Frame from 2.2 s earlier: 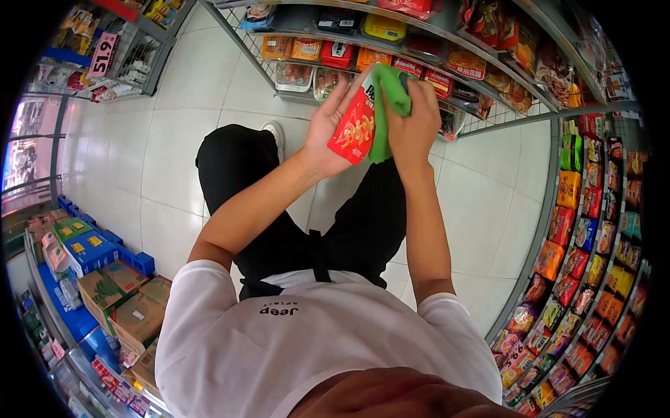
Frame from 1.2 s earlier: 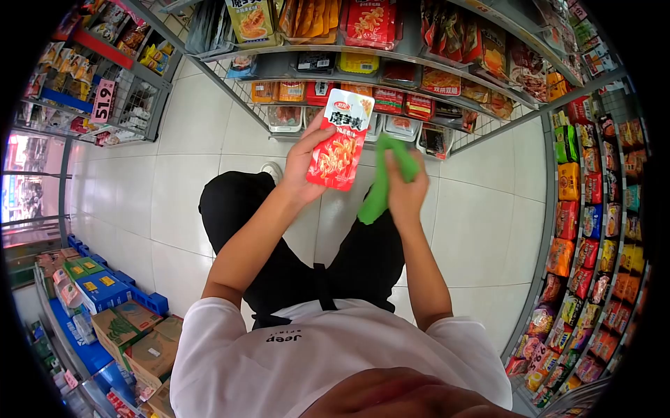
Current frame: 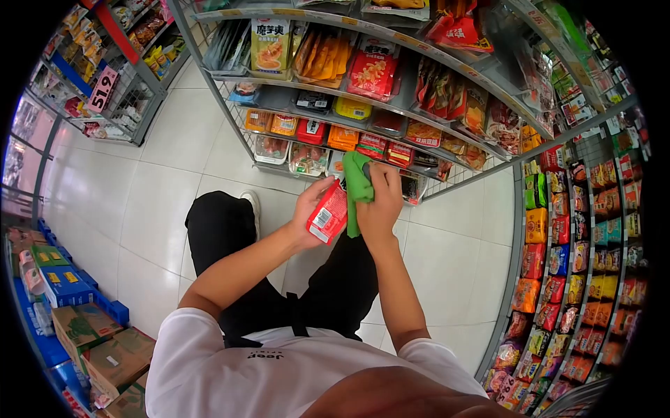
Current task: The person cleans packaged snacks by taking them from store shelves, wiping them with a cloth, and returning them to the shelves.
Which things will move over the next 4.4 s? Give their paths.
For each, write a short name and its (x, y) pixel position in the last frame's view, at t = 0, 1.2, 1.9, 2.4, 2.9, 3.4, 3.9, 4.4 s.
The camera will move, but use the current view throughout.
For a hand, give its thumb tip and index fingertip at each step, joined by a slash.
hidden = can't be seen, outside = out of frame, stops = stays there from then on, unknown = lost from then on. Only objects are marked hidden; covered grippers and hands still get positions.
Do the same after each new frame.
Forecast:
green cleaning cloth: (357, 185) (308, 208) (349, 172) (363, 177) (361, 195) (359, 235) (369, 244) (369, 248)
red and white konjac snack packet: (332, 208) (336, 166) (333, 191) (340, 199) (339, 207) (340, 179) (359, 78) (373, 71)
left hand: (320, 174)/(347, 187) (312, 156)/(337, 156) (316, 164)/(337, 166) (334, 176)/(357, 169) (347, 182)/(351, 163) (348, 171)/(350, 144) (374, 69)/(378, 54) (383, 55)/(380, 48)
right hand: (354, 183)/(368, 166) (317, 204)/(318, 188) (348, 168)/(356, 151) (358, 171)/(369, 159) (359, 179)/(366, 175) (355, 223)/(365, 212) (368, 232)/(374, 227) (368, 235)/(375, 230)

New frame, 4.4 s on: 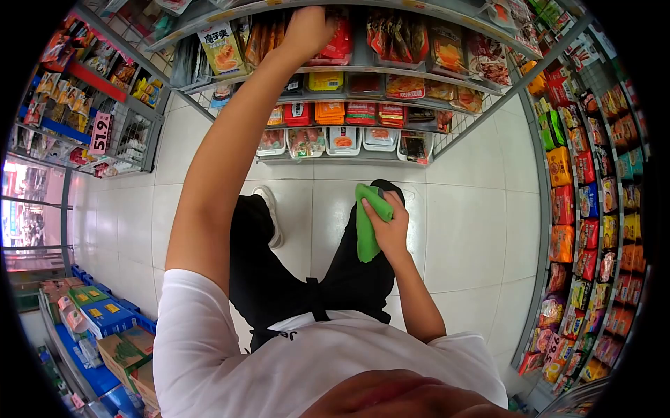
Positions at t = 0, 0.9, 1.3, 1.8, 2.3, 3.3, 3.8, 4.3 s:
green cleaning cloth: (368, 215) (370, 217) (373, 220) (374, 221) (372, 222) (394, 182) (382, 151) (368, 133)
red and yellow snack packet with white border: hidden hidden (377, 35) (370, 27) (360, 24) (323, 107) (334, 129) (324, 139)
left hand: (332, 20)/(328, 15) (362, 37)/(352, 30) (371, 37)/(361, 33) (362, 32)/(357, 32) (345, 25)/(344, 27) (269, 110)/(273, 123) (272, 120)/(303, 132) (297, 133)/(327, 117)
right hand: (365, 202)/(371, 195) (366, 208)/(375, 197) (369, 210)/(378, 200) (370, 211)/(379, 201) (369, 212)/(377, 201) (395, 160)/(394, 154) (381, 123)/(383, 118) (364, 124)/(376, 107)

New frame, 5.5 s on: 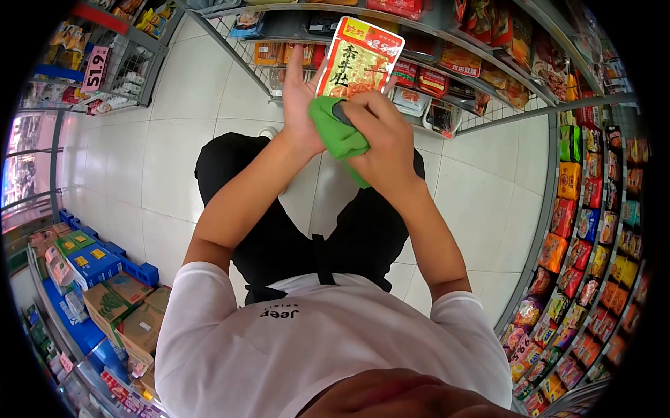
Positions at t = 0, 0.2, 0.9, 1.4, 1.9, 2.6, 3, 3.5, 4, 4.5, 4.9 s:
green cleaning cloth: (336, 131) (379, 97) (377, 87) (349, 134) (404, 150) (407, 181) (403, 184) stops
red and yellow snack packet with white border: (357, 71) (366, 79) (368, 91) (365, 81) (387, 74) (424, 0) outside outside outside (479, 12) hidden
left hand: (296, 47)/(370, 50) (311, 54)/(373, 56) (345, 79)/(373, 75) (322, 63)/(365, 67) (370, 68)/(370, 55) (419, 12)/outside outside outside outside (480, 15)/outside (480, 24)/outside
right hand: (338, 135)/(342, 110) (372, 101)/(382, 78) (373, 93)/(383, 66) (353, 131)/(360, 108) (399, 145)/(415, 125) (405, 176)/(418, 160) (401, 178)/(413, 162) stops

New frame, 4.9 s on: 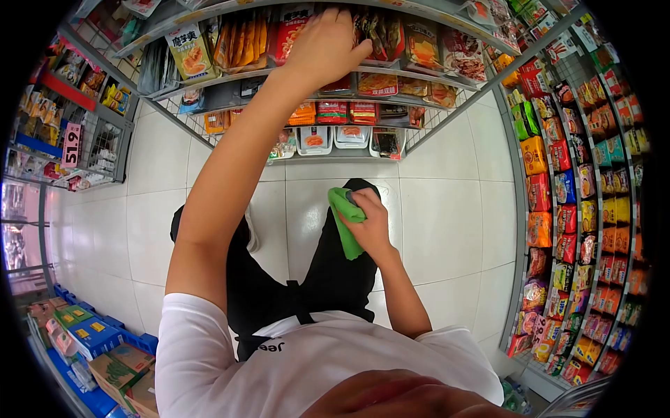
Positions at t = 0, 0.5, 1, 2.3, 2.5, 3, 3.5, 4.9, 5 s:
green cleaning cloth: (344, 216) (349, 218) (408, 204) (372, 227) (389, 218) (385, 202) (335, 190) (327, 145) (311, 166)
gold and orange snack packet: (423, 45) (423, 45) (423, 45) (447, 74) (415, 99) (358, 189) (315, 180) (309, 166) (303, 157)
left hand: (366, 46)/(345, 20) (378, 57)/(354, 17) (411, 87)/(419, 58) (440, 79)/(457, 72) (411, 105)/(428, 92) (338, 199)/(352, 195) (305, 144)/(339, 134) (284, 141)/(313, 136) (278, 136)/(309, 131)
right hand: (342, 212)/(349, 195) (346, 216)/(353, 197) (408, 195)/(420, 188) (371, 214)/(378, 205) (400, 198)/(388, 189) (395, 173)/(385, 169) (336, 179)/(349, 163) (322, 146)/(334, 132) (308, 163)/(317, 148)

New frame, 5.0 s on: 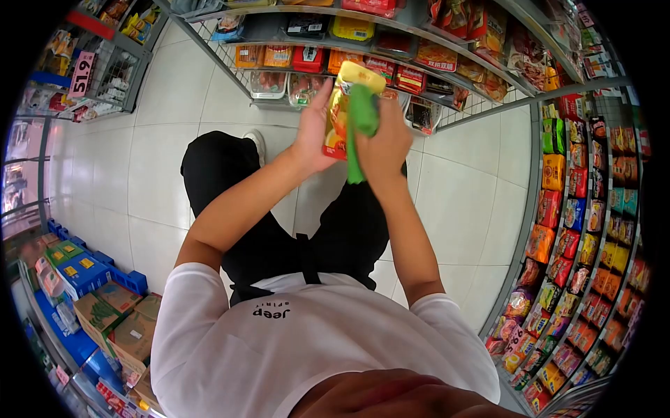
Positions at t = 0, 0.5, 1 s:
green cleaning cloth: (360, 120) (345, 127) (365, 99)
right hand: (357, 117)/(373, 103) (349, 124)/(362, 108) (364, 95)/(382, 81)

